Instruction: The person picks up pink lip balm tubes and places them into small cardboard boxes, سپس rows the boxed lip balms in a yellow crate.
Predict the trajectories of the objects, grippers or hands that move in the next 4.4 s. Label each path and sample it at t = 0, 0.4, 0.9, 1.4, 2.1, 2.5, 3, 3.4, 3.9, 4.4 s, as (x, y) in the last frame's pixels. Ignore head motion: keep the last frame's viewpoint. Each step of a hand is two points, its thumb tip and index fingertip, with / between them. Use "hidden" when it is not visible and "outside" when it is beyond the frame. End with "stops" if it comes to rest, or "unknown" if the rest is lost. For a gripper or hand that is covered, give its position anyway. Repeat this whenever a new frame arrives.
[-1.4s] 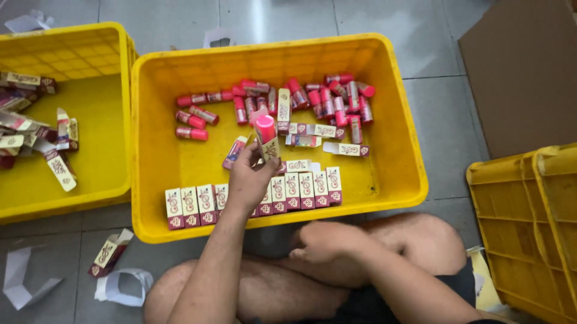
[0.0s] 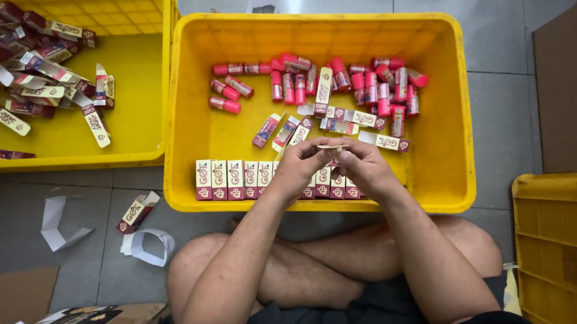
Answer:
cream and maroon lip balm box: (330, 155) (333, 159) (331, 160) (319, 158) (258, 146) hidden hidden hidden hidden hidden
cream and maroon lip balm box: (266, 131) (266, 131) (266, 131) (266, 131) (266, 131) (266, 131) (266, 131) (262, 130) (262, 128) (330, 143)
pink lip balm tube: (239, 86) (239, 86) (239, 86) (239, 86) (239, 86) (232, 80) (267, 83) (291, 101) (326, 129) (371, 164)
left hand: (337, 150)/(334, 141) (343, 177)/(332, 148) (341, 172)/(329, 154) (329, 179)/(314, 151) (225, 151)/(202, 132) (206, 133)/(185, 109) (222, 131)/(201, 107) (225, 131)/(204, 106) (226, 126)/(206, 105) (320, 171)/(317, 133)
right hand: (340, 153)/(329, 140) (334, 162)/(333, 144) (334, 164)/(335, 156) (323, 171)/(322, 159) (243, 157)/(253, 156) (238, 95)/(237, 72) (262, 59)/(258, 70) (271, 122)/(270, 118) (258, 127)/(268, 105) (361, 163)/(370, 113)

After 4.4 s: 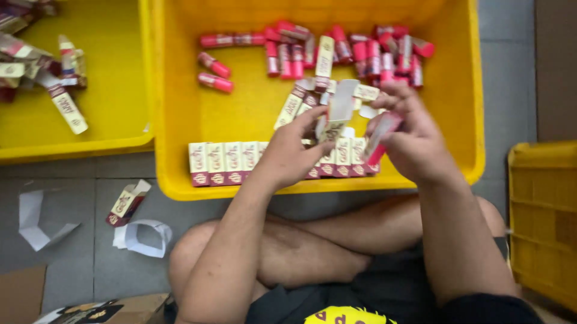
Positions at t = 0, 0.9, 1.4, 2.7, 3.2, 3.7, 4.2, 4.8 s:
cream and maroon lip balm box: (335, 117) (335, 128) (337, 137) (349, 149) (343, 149) (339, 141) (342, 143) (280, 149)
pink lip balm tube: (380, 138) (391, 129) (407, 118) hidden hidden hidden hidden hidden
left hand: (329, 148)/(323, 106) (337, 150)/(333, 120) (341, 153)/(341, 125) (353, 164)/(351, 129) (349, 148)/(345, 131) (345, 159)/(330, 133) (353, 162)/(337, 132) (243, 139)/(219, 107)
right hand: (372, 137)/(382, 82) (401, 145)/(392, 111) (411, 135)/(420, 82) (362, 148)/(357, 135) (347, 153)/(344, 137) (349, 152)/(346, 133) (353, 149)/(350, 141) (282, 135)/(286, 133)

